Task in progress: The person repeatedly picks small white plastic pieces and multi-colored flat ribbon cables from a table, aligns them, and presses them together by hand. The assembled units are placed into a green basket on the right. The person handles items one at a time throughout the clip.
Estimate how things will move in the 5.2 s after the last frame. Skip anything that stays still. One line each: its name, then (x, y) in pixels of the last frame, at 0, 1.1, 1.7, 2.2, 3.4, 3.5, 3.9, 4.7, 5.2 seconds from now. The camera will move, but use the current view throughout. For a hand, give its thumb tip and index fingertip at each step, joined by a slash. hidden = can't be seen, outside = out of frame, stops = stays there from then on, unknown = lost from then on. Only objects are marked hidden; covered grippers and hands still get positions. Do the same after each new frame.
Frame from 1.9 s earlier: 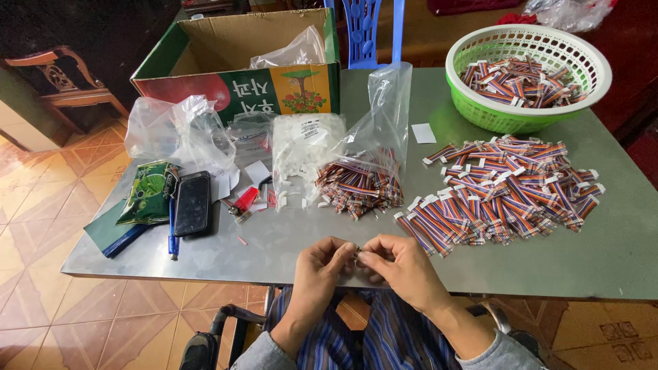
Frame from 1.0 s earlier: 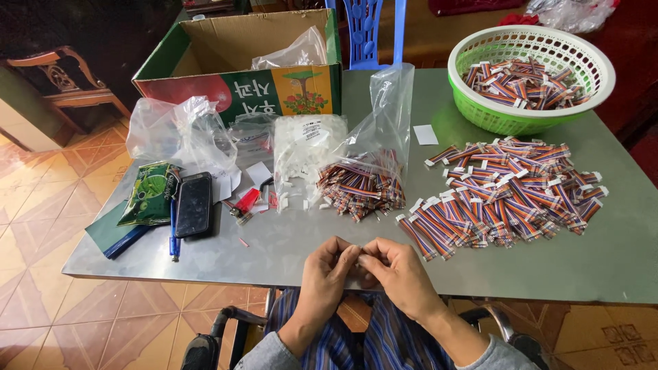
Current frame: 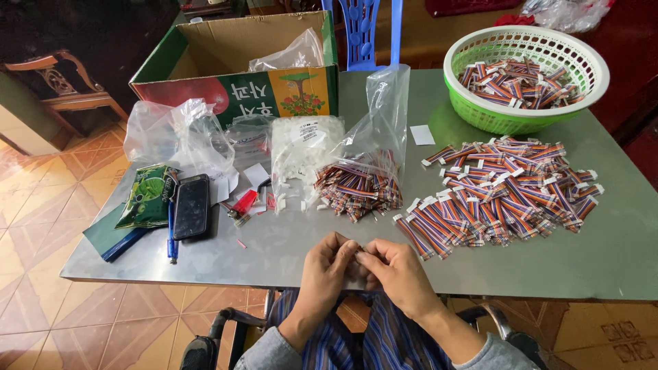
striped ribbon cable with white connector: (361, 256) (380, 240) hidden hidden hidden hidden hidden hidden hidden
multi-colored ribbon cable: hidden (341, 208) (363, 229) (367, 246) (366, 285) (369, 286) (356, 258) (371, 242) (364, 252)
small white plastic connector: hidden hidden hidden hidden hidden hidden hidden (328, 228) (345, 245)
left hand: (354, 242)/(353, 256) (332, 228)/(332, 211) (361, 254)/(348, 228) (361, 270)/(350, 230) (362, 264)/(353, 267) (360, 262)/(355, 267) (349, 246)/(344, 263) (329, 230)/(330, 230) (341, 245)/(351, 234)
right hand: (357, 254)/(365, 271) (374, 240)/(381, 259) (361, 250)/(361, 249) (357, 255)/(364, 263) (351, 274)/(354, 282) (351, 277)/(366, 285) (351, 257)/(347, 264) (369, 244)/(373, 256) (364, 255)/(361, 263)

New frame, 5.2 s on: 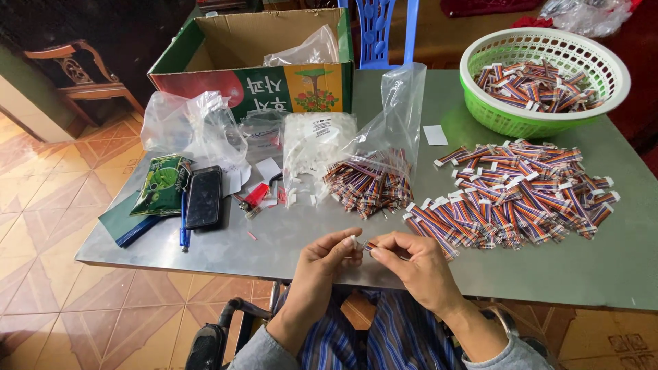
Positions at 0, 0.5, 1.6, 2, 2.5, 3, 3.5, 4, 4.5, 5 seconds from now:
small white plastic connector: (355, 242) (361, 246) (364, 252) (366, 254) (365, 255) (364, 252) (363, 253) (368, 247) stops
left hand: (351, 241)/(361, 231) (357, 242)/(365, 236) (361, 255)/(367, 244) (360, 255)/(368, 247) (358, 255)/(366, 247) (358, 252)/(369, 245) (359, 244)/(361, 256) stops

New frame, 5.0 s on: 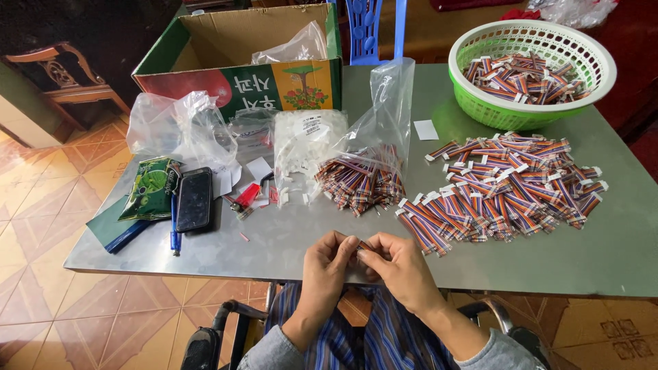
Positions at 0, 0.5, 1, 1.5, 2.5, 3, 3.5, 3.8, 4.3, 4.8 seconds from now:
multi-colored ribbon cable: (367, 248) (361, 248) (385, 235) (389, 236) (384, 238) (375, 241) (389, 230) (398, 232) (415, 236) (415, 236)
small white plastic connector: (359, 243) (356, 242) (375, 229) (376, 230) (371, 231) (364, 237) (377, 226) (384, 222) (397, 214) (397, 214)
multi-colored ribbon cable: hidden hidden hidden hidden (348, 213) (348, 213) (336, 220) (342, 228) (364, 239) (364, 258)
left hand: (355, 238)/(351, 257) (351, 236)/(347, 254) (377, 196)/(353, 195) (361, 189)/(351, 178) (347, 233)/(355, 228) (357, 235)/(360, 239) (338, 248)/(345, 242) (342, 245)/(330, 232) (360, 264)/(346, 241) (366, 280)/(353, 254)
right hand: (359, 251)/(364, 263) (357, 251)/(365, 266) (376, 236)/(378, 248) (378, 237)/(380, 248) (374, 240)/(376, 251) (366, 245)/(367, 254) (382, 232)/(384, 237) (370, 237)/(371, 228) (355, 254)/(358, 257) (358, 251)/(359, 255)

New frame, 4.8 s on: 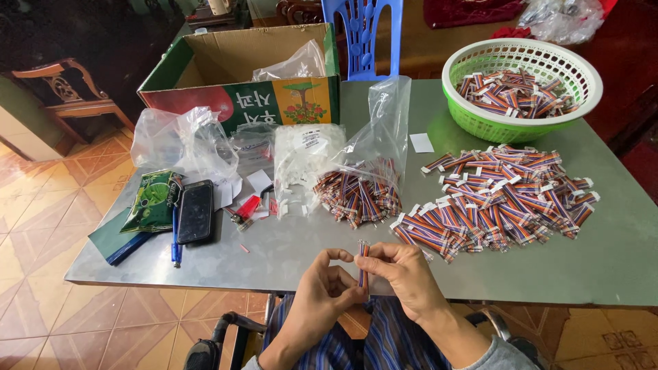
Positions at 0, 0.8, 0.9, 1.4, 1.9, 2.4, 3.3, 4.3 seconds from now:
multi-colored ribbon cable: (363, 267) (362, 283) (364, 283) (370, 283) (357, 261) (359, 261) (367, 250) (363, 261)
left hand: (365, 289)/(352, 263) (360, 260)/(354, 263) (360, 259)/(361, 262) (361, 254)/(356, 263) (352, 249)/(341, 270) (353, 247)/(350, 263) (309, 224)/(307, 225) (349, 254)/(353, 251)
right hand: (357, 261)/(358, 264) (352, 267)/(358, 280) (352, 268)/(367, 281) (353, 264)/(372, 281) (354, 258)/(361, 273) (356, 257)/(349, 261) (366, 251)/(366, 261) (364, 261)/(366, 272)

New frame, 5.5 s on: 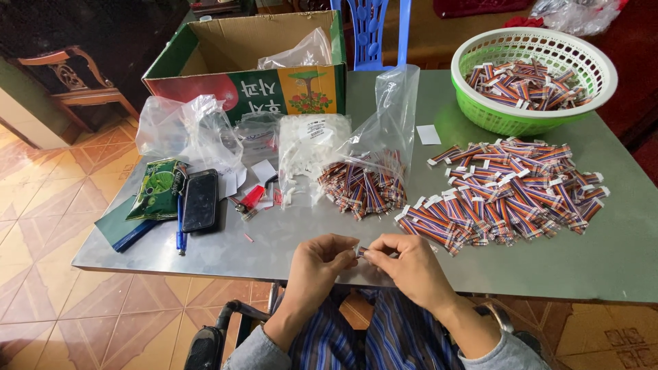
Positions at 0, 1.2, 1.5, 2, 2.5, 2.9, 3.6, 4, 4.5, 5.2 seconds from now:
multi-colored ribbon cable: (368, 253) (367, 252) (367, 254) (364, 255) (364, 254) (365, 250) (373, 245) (404, 230) (403, 230) (373, 249)
small white plastic connector: (359, 251) (356, 249) (358, 251) (358, 250) hidden hidden hidden (392, 223) (390, 224) (368, 244)
multi-colored ribbon cable: hidden hidden hidden hidden hidden hidden hidden hidden (327, 188) (322, 220)
left hand: (355, 252)/(359, 245) (352, 249)/(357, 242) (354, 252)/(360, 244) (356, 245)/(356, 256) (357, 241)/(356, 254) (360, 241)/(358, 254) (365, 237)/(361, 252) (361, 190)/(338, 189) (322, 186)/(320, 190) (364, 242)/(363, 256)
right hand: (364, 254)/(366, 266) (362, 250)/(364, 259) (364, 252)/(365, 263) (360, 251)/(358, 262) (362, 256)/(359, 262) (362, 252)/(362, 261) (368, 247)/(373, 262) (393, 231)/(394, 242) (394, 231)/(394, 240) (368, 250)/(369, 261)

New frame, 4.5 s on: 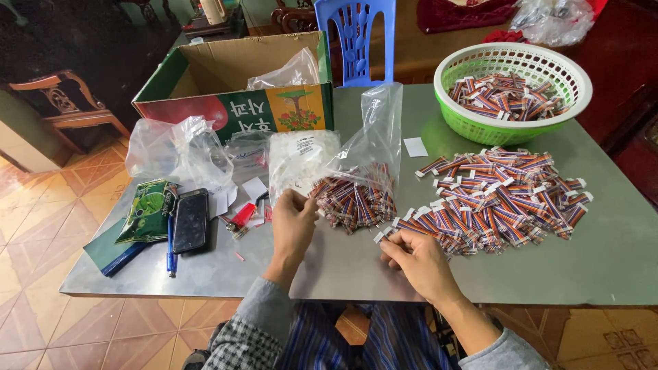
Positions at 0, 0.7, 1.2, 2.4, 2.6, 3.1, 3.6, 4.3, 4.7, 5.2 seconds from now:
multi-colored ribbon cable: (391, 244) (361, 264) (360, 264) (383, 250) (387, 251) (408, 220) stops
small white plastic connector: (378, 237) (356, 260) (353, 261) (372, 245) (376, 246) (410, 205) stops
multi-colored ribbon cable: (315, 205) (310, 236) (310, 236) (336, 261) (338, 263) (340, 263) (356, 244) (356, 258) (357, 273) (352, 290)
left hand: (311, 202)/(308, 206) (352, 257)/(352, 271) (350, 256)/(345, 275) (318, 256)/(326, 255) (324, 258)/(328, 259) (327, 258)/(334, 262) (358, 275)/(357, 273) (354, 280)/(352, 286) (355, 292)/(353, 301) (356, 269)/(349, 274)
right hand: (382, 245)/(383, 254) (356, 265)/(358, 276) (356, 270)/(362, 284) (380, 249)/(381, 261) (384, 250)/(387, 264) (412, 219)/(422, 201) (356, 262)/(354, 261) (349, 270)/(351, 274) (353, 268)/(356, 273) (343, 279)/(351, 289)

